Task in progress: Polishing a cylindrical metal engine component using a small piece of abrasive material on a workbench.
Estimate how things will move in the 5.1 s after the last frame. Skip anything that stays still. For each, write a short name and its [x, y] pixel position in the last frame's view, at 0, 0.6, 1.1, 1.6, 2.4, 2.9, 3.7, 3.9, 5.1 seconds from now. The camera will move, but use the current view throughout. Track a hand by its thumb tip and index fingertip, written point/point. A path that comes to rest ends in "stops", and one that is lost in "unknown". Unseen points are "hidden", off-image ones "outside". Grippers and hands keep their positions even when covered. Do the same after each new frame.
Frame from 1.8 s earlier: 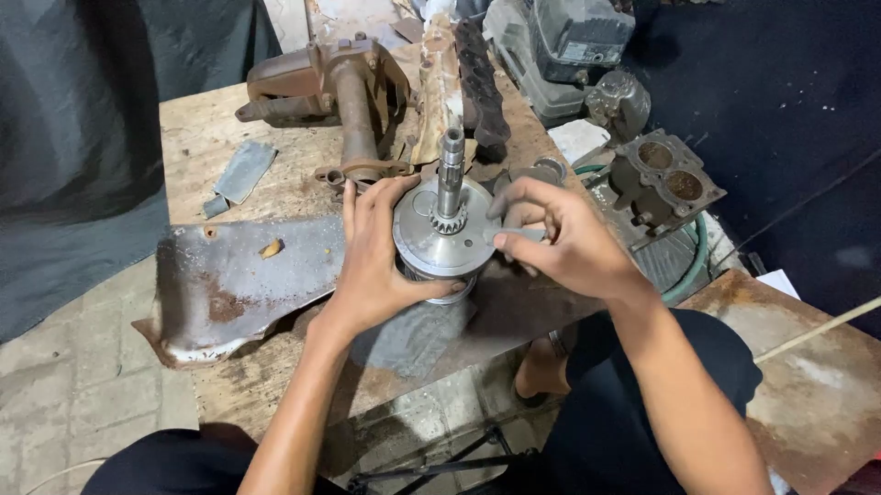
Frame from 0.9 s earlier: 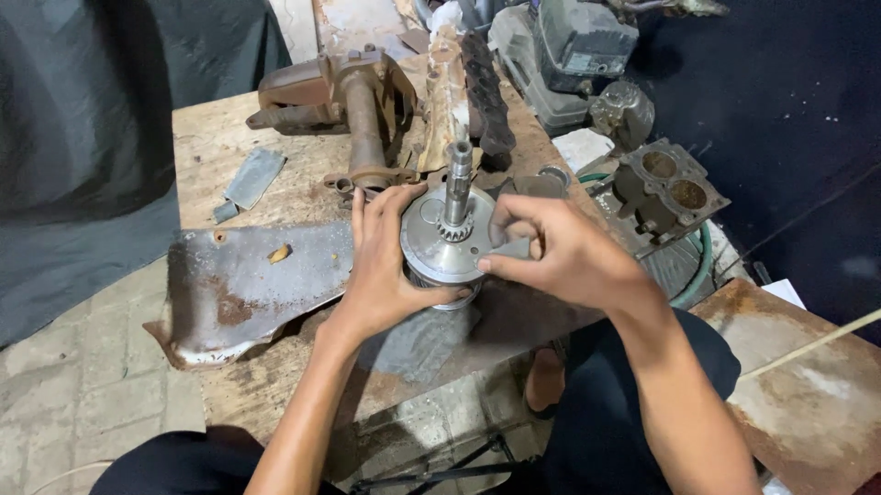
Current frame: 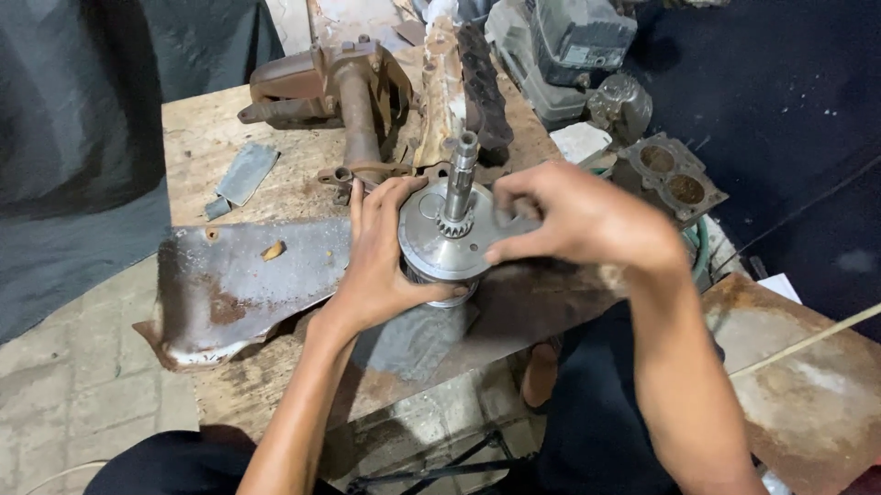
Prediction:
small grey sandpaper piece: [516, 228] [512, 223] [491, 237] [500, 227] [507, 223] [490, 238] stops
right hand: [493, 263]/[510, 239] [494, 250]/[494, 192] [455, 277]/[474, 214] [472, 258]/[490, 207] [484, 250]/[506, 218] [464, 269]/[487, 226] [467, 263]/[495, 223] [476, 266]/[493, 220] [468, 265]/[483, 207]

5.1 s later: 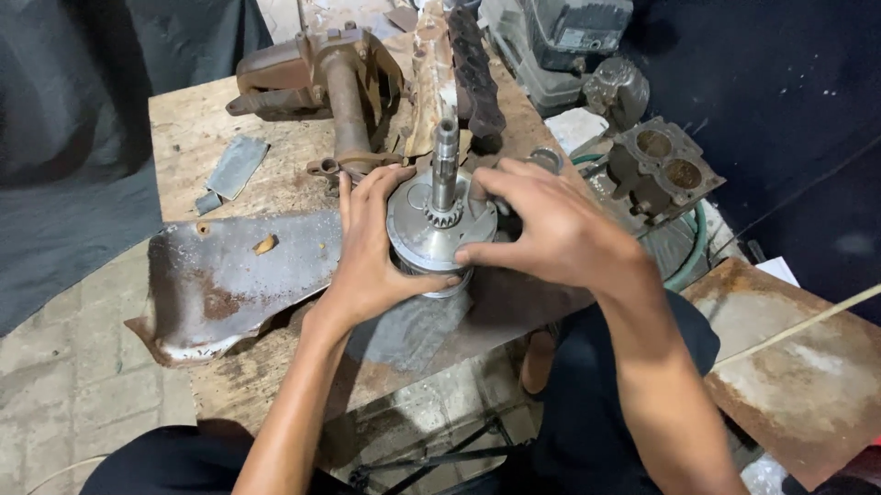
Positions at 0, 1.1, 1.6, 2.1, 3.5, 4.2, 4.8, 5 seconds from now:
small grey sandpaper piece: [482, 224] [484, 221] [504, 204] [478, 219] [483, 219] [481, 218] [482, 221] [490, 211]
right hand: [457, 258]/[472, 198] [462, 263]/[480, 211] [485, 248]/[501, 176] [456, 256]/[475, 187] [460, 253]/[478, 201] [455, 260]/[473, 205] [454, 263]/[466, 200] [468, 254]/[483, 188]

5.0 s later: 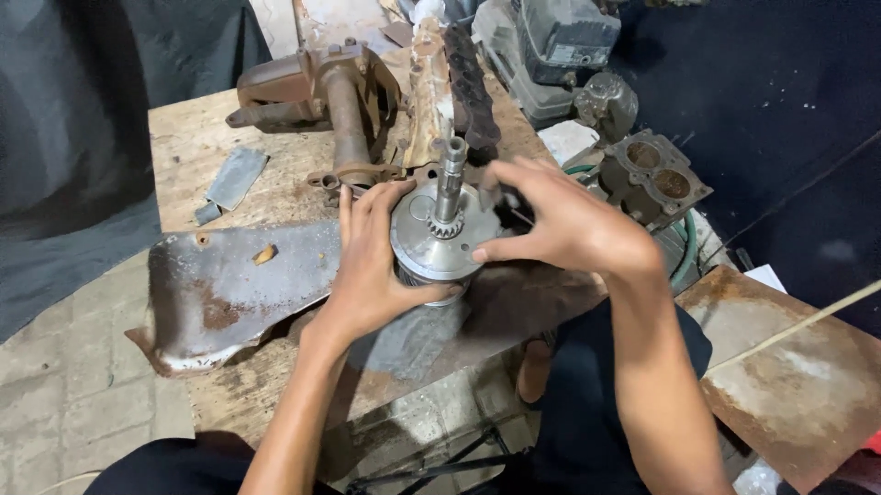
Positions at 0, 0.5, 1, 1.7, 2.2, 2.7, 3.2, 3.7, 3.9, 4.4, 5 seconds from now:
small grey sandpaper piece: [489, 221] [480, 232] [485, 223] [506, 230] [512, 227] [495, 267] [501, 252] [473, 284] [508, 247] [552, 211] [515, 247]
left hand: [456, 296]/[408, 195] [456, 298]/[407, 195] [456, 298]/[405, 196] [456, 294]/[406, 193] [459, 295]/[406, 195] [466, 285]/[403, 196] [471, 283]/[402, 198] [463, 287]/[402, 202] [470, 290]/[400, 197] [462, 287]/[404, 191] [459, 293]/[409, 188]
right hand: [468, 263]/[481, 199] [447, 279]/[468, 209] [463, 263]/[472, 195] [478, 253]/[490, 225] [491, 240]/[491, 228] [485, 281]/[481, 268] [492, 260]/[491, 250] [483, 263]/[487, 256] [493, 248]/[496, 250] [551, 210]/[548, 212] [490, 230]/[482, 217]

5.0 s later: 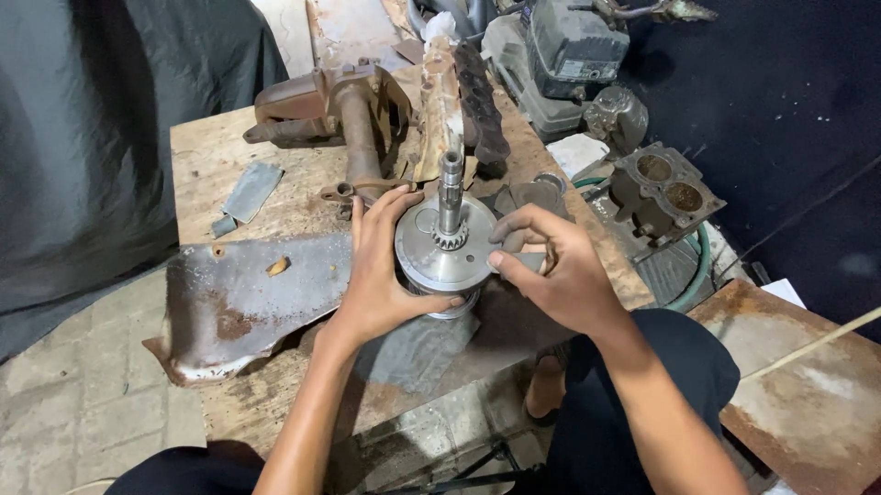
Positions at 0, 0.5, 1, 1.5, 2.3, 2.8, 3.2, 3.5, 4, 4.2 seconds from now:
small grey sandpaper piece: [523, 261] [510, 278] [529, 258] [513, 284] [533, 266] [505, 283] [537, 248] [527, 230] [514, 255] [519, 270]
left hand: [467, 306]/[418, 202] [466, 305]/[416, 204] [467, 308]/[417, 206] [468, 306]/[418, 205] [469, 305]/[418, 205] [468, 307]/[416, 204] [468, 305]/[419, 204] [454, 307]/[420, 200] [490, 306]/[425, 191] [481, 305]/[423, 194]
right hand: [498, 244]/[490, 232] [478, 269]/[495, 267] [498, 249]/[516, 248] [479, 269]/[500, 282] [507, 243]/[526, 257] [473, 264]/[493, 274] [510, 231]/[513, 222] [532, 229]/[522, 215] [521, 261]/[505, 249] [514, 269]/[503, 260]

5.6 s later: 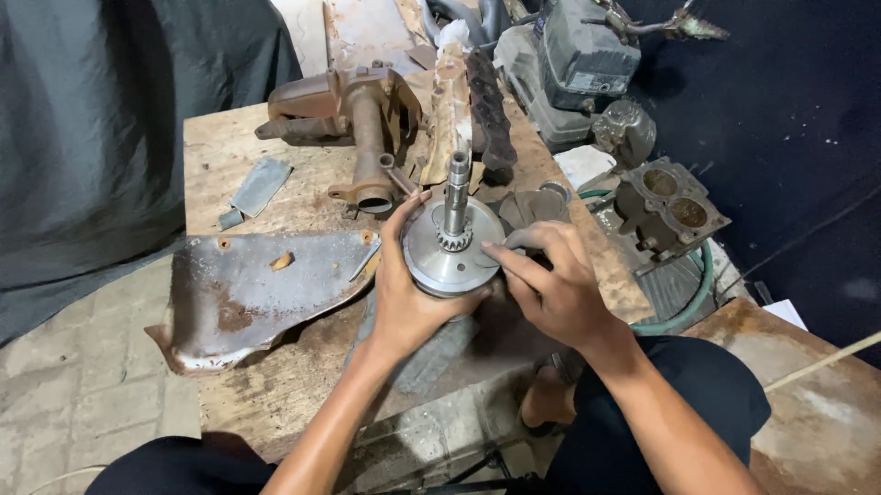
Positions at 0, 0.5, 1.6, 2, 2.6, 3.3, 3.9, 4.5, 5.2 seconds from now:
small grey sandpaper piece: [515, 242] [510, 252] [483, 280] [503, 270] [501, 270] [521, 245] [517, 254] [525, 255] [524, 254]
left hand: [491, 298]/[414, 199] [472, 307]/[429, 194] [481, 298]/[430, 199] [485, 300]/[431, 198] [489, 299]/[434, 206] [490, 299]/[433, 207] [490, 296]/[436, 215] [486, 303]/[430, 211] [490, 302]/[429, 209]
right hand: [507, 261]/[487, 248] [496, 266]/[492, 259] [462, 310]/[463, 291] [481, 294]/[484, 289] [485, 296]/[487, 292] [511, 276]/[499, 260] [497, 289]/[495, 277] [504, 288]/[503, 278] [499, 284]/[508, 282]

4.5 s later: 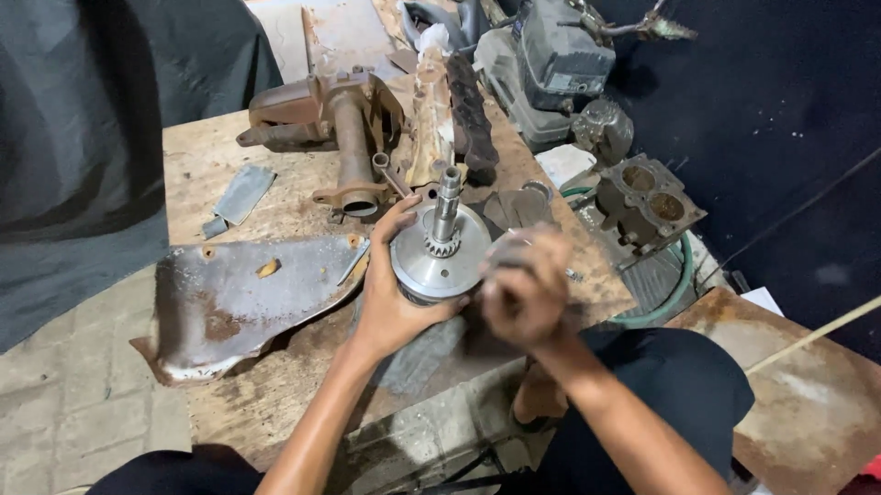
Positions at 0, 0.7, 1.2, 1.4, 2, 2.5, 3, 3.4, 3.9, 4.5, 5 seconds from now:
small grey sandpaper piece: [507, 252] [506, 251] [484, 271] [476, 276] [500, 249] [480, 271] [506, 242] [487, 267] [506, 244] [497, 252] [483, 268]
right hand: [487, 284]/[487, 275] [482, 280]/[491, 279] [460, 303]/[471, 301] [463, 298]/[470, 293] [479, 276]/[487, 278] [458, 307]/[456, 297] [493, 274]/[484, 267] [466, 302]/[466, 292] [491, 272]/[487, 268] [474, 286]/[484, 283] [462, 300]/[460, 290]

